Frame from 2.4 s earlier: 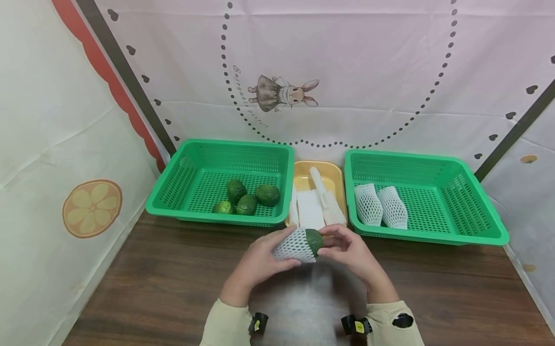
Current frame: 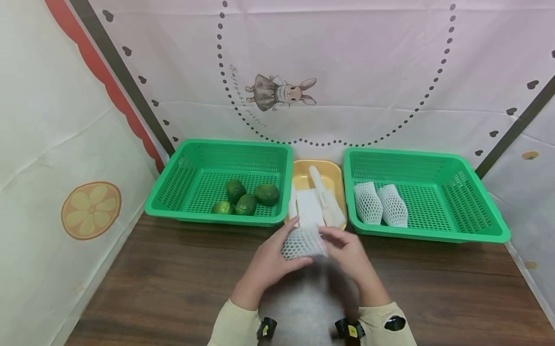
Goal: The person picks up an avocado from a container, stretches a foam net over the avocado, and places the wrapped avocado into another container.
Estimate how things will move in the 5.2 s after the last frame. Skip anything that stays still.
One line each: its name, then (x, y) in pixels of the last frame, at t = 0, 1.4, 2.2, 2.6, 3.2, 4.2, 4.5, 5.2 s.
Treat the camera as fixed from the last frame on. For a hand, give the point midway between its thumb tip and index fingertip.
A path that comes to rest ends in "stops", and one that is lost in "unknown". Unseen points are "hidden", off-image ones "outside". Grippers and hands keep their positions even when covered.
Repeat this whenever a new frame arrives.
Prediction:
green avocado: (302, 244) (399, 178) (423, 191) (418, 195) (420, 202) (417, 210) stops
white foam net sleeve: (302, 244) (399, 180) (423, 191) (418, 195) (420, 202) (417, 210) stops
left hand: (293, 235) (266, 220) (265, 223) (266, 224) (266, 225) (265, 224) (247, 203) (219, 201)
right hand: (305, 234) (396, 179) (416, 189) (411, 194) (410, 204) (415, 198) (404, 208) (340, 222)

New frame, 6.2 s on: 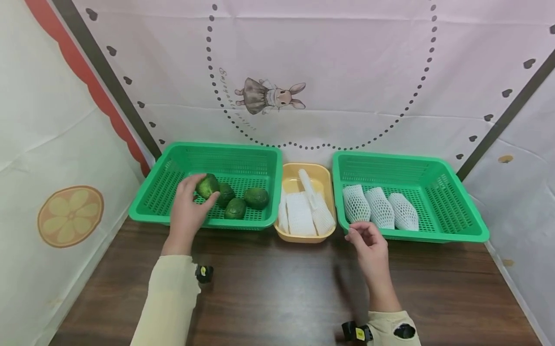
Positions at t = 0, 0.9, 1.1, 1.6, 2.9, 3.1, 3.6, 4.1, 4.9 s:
green avocado with yellowish patch: (207, 185) (237, 196) (245, 199) (268, 213) (291, 259) (291, 261) (293, 266) (294, 263) (291, 261)
left hand: (202, 184) (232, 200) (238, 202) (258, 219) (280, 258) (278, 260) (279, 260) (280, 259) (244, 218)
right hand: (339, 226) (339, 229) (339, 230) (339, 230) (340, 230) (341, 231) (340, 231) (339, 231) (297, 214)

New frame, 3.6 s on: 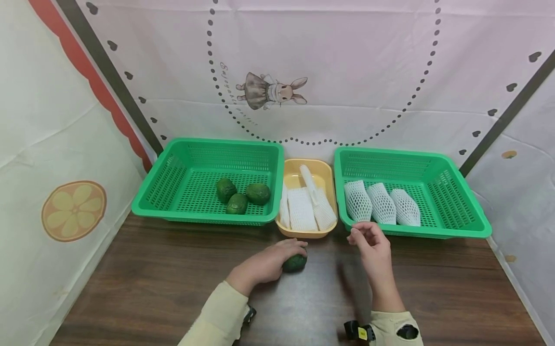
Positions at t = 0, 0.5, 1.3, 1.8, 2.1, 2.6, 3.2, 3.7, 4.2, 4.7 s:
white foam net sleeve: (284, 208) (284, 208) (284, 208) (284, 208) (284, 208) (293, 202) (303, 195) (295, 229) (293, 240) (271, 233)
left hand: (281, 255) (281, 255) (246, 214) (248, 220) (248, 220) (248, 220) (249, 213) (277, 228) (273, 239) (252, 237)
right hand: (341, 226) (341, 227) (299, 210) (273, 216) (272, 214) (291, 199) (318, 197) (304, 216) (295, 233) (287, 242)

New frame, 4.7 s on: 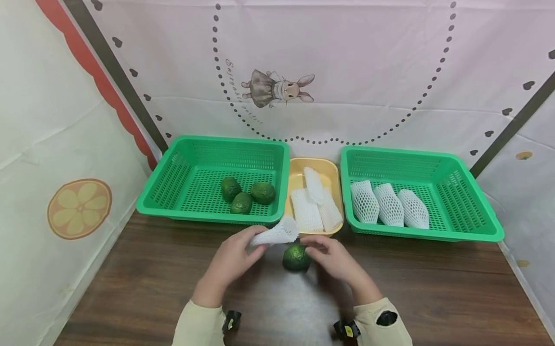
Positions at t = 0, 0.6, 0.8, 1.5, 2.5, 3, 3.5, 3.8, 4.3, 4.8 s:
green avocado with yellowish patch: (297, 258) (300, 254) (300, 247) (323, 225) (312, 249) (321, 244) (315, 249) (311, 251) (302, 259) (305, 260)
white foam net sleeve: (276, 234) (273, 236) (272, 232) (286, 236) (296, 250) (300, 246) (302, 251) (302, 252) (302, 259) (306, 260)
left hand: (257, 238) (256, 238) (257, 235) (269, 236) (293, 248) (279, 245) (289, 249) (291, 251) (295, 255) (301, 255)
right hand: (292, 243) (290, 250) (293, 243) (316, 225) (300, 247) (314, 243) (313, 246) (310, 249) (307, 255) (304, 258)

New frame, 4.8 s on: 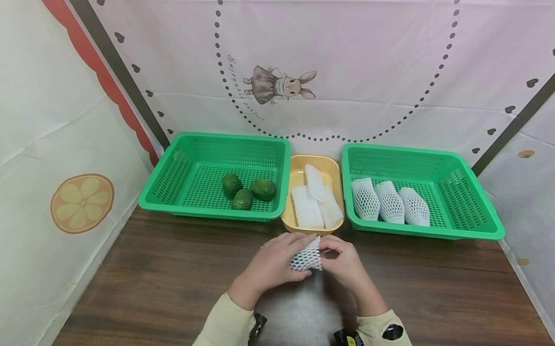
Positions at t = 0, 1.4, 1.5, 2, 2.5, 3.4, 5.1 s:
green avocado with yellowish patch: (305, 257) (293, 245) (296, 244) (327, 226) (371, 193) (448, 191) (429, 204)
white foam net sleeve: (306, 257) (293, 247) (296, 246) (328, 226) (371, 193) (448, 191) (429, 204)
left hand: (302, 252) (287, 227) (289, 227) (256, 211) (257, 216) stops
right hand: (304, 254) (290, 240) (290, 239) (322, 219) (365, 189) (442, 188) (427, 208)

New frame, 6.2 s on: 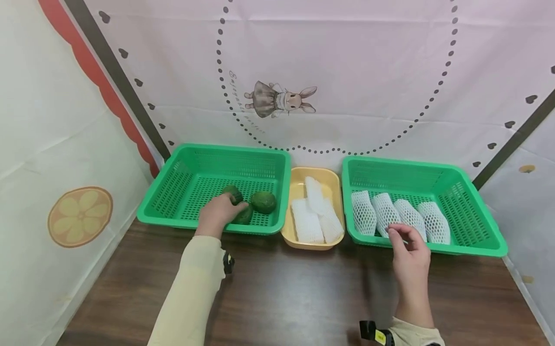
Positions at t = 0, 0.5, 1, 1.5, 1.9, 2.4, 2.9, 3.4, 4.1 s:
green avocado: (243, 213) (243, 211) (243, 211) (237, 198) (231, 184) (241, 186) (269, 208) (287, 228) (303, 250)
left hand: (230, 202) (232, 208) (231, 208) (229, 196) (223, 181) (234, 182) (258, 209) (275, 230) (290, 252)
right hand: (376, 225) (352, 228) (353, 229) (358, 229) (359, 228) (361, 229) (361, 231) stops

